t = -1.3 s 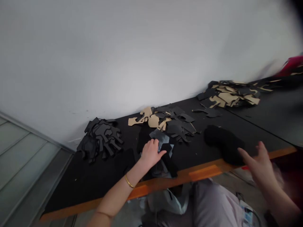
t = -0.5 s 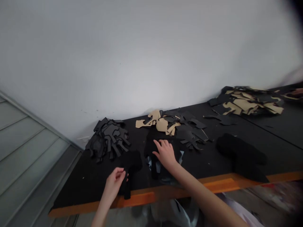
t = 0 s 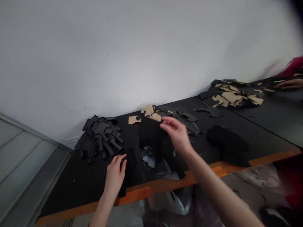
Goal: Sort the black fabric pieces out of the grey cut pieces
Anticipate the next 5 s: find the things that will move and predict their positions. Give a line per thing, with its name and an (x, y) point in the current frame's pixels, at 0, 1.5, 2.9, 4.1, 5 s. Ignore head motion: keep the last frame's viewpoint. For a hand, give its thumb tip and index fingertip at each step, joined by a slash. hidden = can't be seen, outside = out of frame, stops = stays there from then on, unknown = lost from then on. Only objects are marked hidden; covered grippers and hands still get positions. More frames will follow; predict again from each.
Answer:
black fabric piece: (151, 134) (230, 142) (226, 141) hidden hidden
black fabric piece: hidden hidden (156, 142) (168, 140) (233, 140)
left hand: (125, 160)/(127, 155) (161, 147)/(153, 138) (138, 160)/(140, 154) (151, 132)/(145, 128) (151, 131)/(150, 124)
right hand: (160, 126)/(159, 120) (238, 134)/(245, 129) (152, 134)/(150, 129) (182, 142)/(176, 137) (244, 144)/(247, 140)

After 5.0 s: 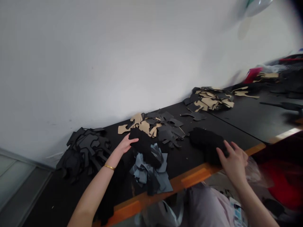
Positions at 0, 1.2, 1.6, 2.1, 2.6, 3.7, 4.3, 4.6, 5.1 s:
black fabric piece: (143, 145) (150, 147) (147, 151) (112, 179) (118, 187) (118, 187) hidden hidden hidden
black fabric piece: hidden hidden hidden (149, 150) (149, 150) (211, 136) (209, 142) stops
black fabric piece: hidden hidden hidden hidden hidden hidden (148, 172) (148, 172) (148, 165)
left hand: (139, 140)/(138, 133) (146, 143)/(146, 140) (139, 144)/(144, 144) (109, 173)/(102, 163) (141, 141)/(140, 141) unknown
right hand: (219, 145)/(222, 140) (172, 150)/(174, 139) (152, 167)/(150, 153) (155, 159)/(154, 149) (158, 154)/(155, 147) (220, 142)/(218, 133) (175, 157)/(171, 153) (163, 166)/(158, 163) (168, 169)/(163, 168)

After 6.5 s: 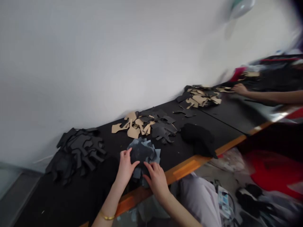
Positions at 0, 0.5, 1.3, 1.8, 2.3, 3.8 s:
black fabric piece: (142, 156) (150, 163) (198, 134) (202, 138) hidden hidden
black fabric piece: hidden hidden (147, 152) (148, 158) (197, 135) (197, 139)
left hand: (137, 159)/(133, 149) (144, 162)/(142, 161) (147, 156)/(142, 147) (152, 162)/(140, 146) (133, 152)/(132, 147) (97, 154)/(99, 152)
right hand: (147, 173)/(144, 162) (153, 172)/(151, 159) (197, 142)/(205, 131) (151, 178)/(147, 165) (204, 139)/(201, 132) (148, 173)/(145, 166)

